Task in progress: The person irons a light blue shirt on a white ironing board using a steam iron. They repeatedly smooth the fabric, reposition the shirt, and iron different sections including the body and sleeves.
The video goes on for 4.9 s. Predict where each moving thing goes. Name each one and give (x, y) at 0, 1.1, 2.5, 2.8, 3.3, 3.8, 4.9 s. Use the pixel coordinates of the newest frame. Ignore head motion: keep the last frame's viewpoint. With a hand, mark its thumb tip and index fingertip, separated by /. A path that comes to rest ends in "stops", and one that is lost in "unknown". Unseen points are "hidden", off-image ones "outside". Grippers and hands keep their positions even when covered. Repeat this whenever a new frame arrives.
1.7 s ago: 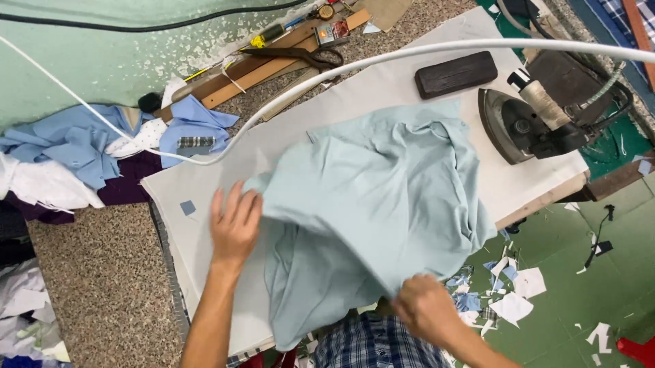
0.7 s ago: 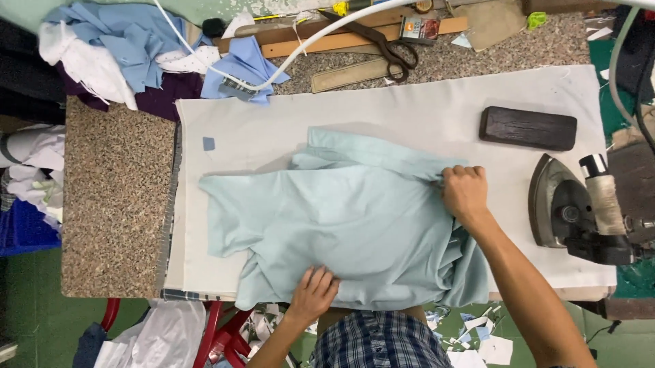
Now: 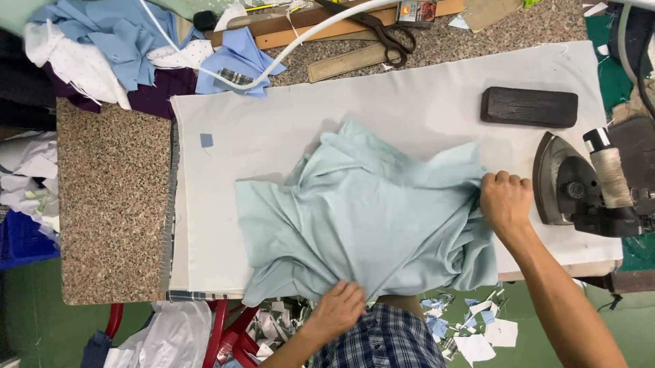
black and metal steam iron: (585, 188) (585, 188) (382, 205) (378, 201) (388, 254) (403, 233) (579, 190)
left hand: (365, 312)/(359, 299) (388, 219)/(376, 180) (352, 206)/(330, 176) (347, 206)/(326, 176) (342, 205)/(326, 178) (343, 207)/(327, 179) (296, 207)/(279, 183)
right hand: (495, 190)/(494, 187) (446, 230)/(461, 209) (361, 190)/(383, 188) (364, 183)/(384, 183) (377, 238)/(403, 244) (391, 223)/(414, 223) (513, 206)/(524, 166)

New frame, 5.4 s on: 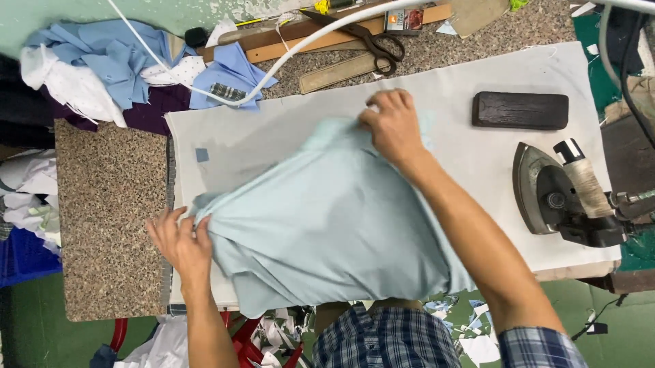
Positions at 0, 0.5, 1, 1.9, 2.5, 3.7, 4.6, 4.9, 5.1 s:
light blue collared shirt: (333, 225) (330, 230) (344, 231) (359, 216) (354, 220) (345, 232) stops
black and metal steam iron: (565, 196) (565, 196) (565, 196) (565, 196) (565, 196) (565, 196) (573, 179) (553, 202) (435, 231)
left hand: (214, 214)/(202, 220) (315, 223)/(311, 210) (358, 154)/(346, 152) (344, 120)/(334, 123) (326, 276)/(308, 243) (376, 235)/(360, 197) (359, 232)/(336, 211) (346, 229)/(313, 196) (340, 246)/(310, 207)
right hand: (366, 124)/(365, 119) (411, 235)/(438, 203) (463, 206)/(470, 196) (566, 218)/(570, 194) (481, 210)/(505, 192) (377, 239)/(379, 210) (564, 166)/(586, 162) (545, 182)/(570, 168) (434, 226)/(451, 202)

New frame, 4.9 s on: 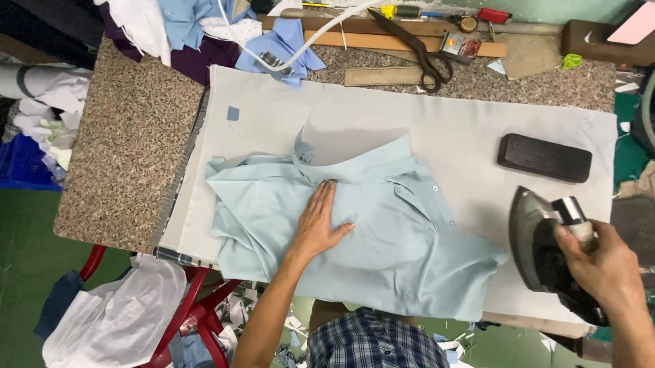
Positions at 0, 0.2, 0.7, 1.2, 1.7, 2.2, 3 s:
black and metal steam iron: (561, 250) (443, 244) (321, 232) (351, 240) (351, 238) (417, 289) (387, 201)
left hand: (353, 224)/(331, 184) (343, 239)/(326, 194) (382, 260)/(326, 240) (240, 293)/(181, 289) (285, 275)/(249, 242) (343, 221)/(341, 187) (340, 211)/(388, 160)
right hand: (556, 231)/(581, 226) (445, 240)/(466, 224) (322, 221)/(329, 198) (345, 229)/(366, 217) (320, 223)/(344, 215) (396, 276)/(417, 279) (384, 205)/(401, 224)

